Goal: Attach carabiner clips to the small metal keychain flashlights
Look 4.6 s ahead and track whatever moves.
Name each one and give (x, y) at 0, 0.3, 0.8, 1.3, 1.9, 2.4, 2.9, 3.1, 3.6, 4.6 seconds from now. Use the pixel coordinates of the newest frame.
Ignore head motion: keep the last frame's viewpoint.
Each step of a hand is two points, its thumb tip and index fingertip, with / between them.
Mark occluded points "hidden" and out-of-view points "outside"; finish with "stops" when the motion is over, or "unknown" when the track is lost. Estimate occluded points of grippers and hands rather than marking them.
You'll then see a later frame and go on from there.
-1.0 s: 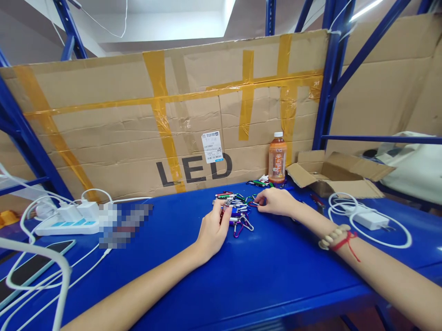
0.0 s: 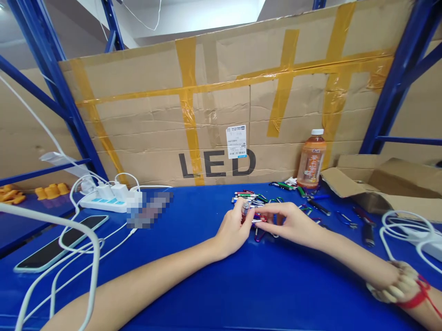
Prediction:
red keychain flashlight: (245, 210) (245, 212) (247, 212) (247, 210) (255, 217) (254, 215) (255, 217) (248, 238) (251, 225) (250, 225)
red carabiner clip: (254, 211) (255, 214) (257, 209) (260, 204) (258, 206) (260, 205) (265, 216) (266, 220) (270, 229) (262, 232)
left hand: (254, 210)/(248, 215) (253, 210)/(248, 216) (255, 209)/(248, 216) (255, 208)/(251, 211) (261, 218)/(263, 215) (260, 214)/(259, 211) (242, 201)/(242, 198) (241, 201)/(244, 199) (241, 200)/(245, 201) (246, 202)/(249, 207)
right hand: (257, 222)/(250, 217) (258, 224)/(255, 225) (257, 223)/(255, 226) (263, 207)/(253, 203) (265, 209)/(251, 201) (264, 206)/(252, 196) (260, 211)/(254, 212) (253, 240)/(242, 235) (257, 229)/(251, 226) (321, 207)/(322, 201)

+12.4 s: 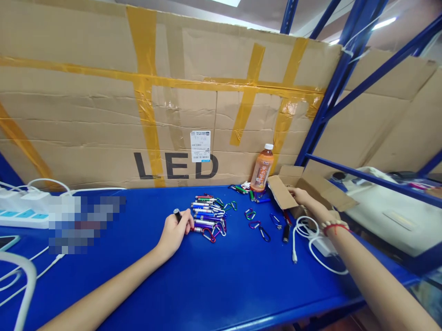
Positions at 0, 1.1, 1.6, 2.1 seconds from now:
right hand: (290, 199)/(279, 194) (292, 201)/(291, 201) stops

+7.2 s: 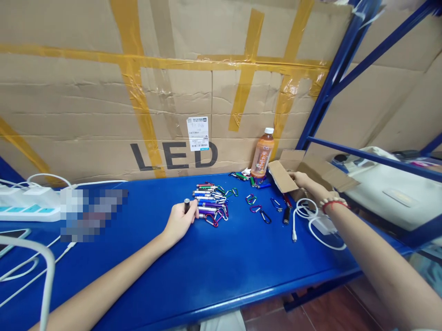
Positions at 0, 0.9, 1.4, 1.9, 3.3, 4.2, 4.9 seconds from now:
black keychain flashlight: (186, 206) (188, 208) (188, 207) (190, 209) (198, 214) stops
green keychain flashlight: hidden hidden (251, 181) (236, 198) (241, 187) hidden hidden
left hand: (198, 199)/(196, 219) (196, 200)/(197, 221) (198, 201)/(197, 220) (199, 202)/(198, 221) (209, 212)/(203, 219) stops

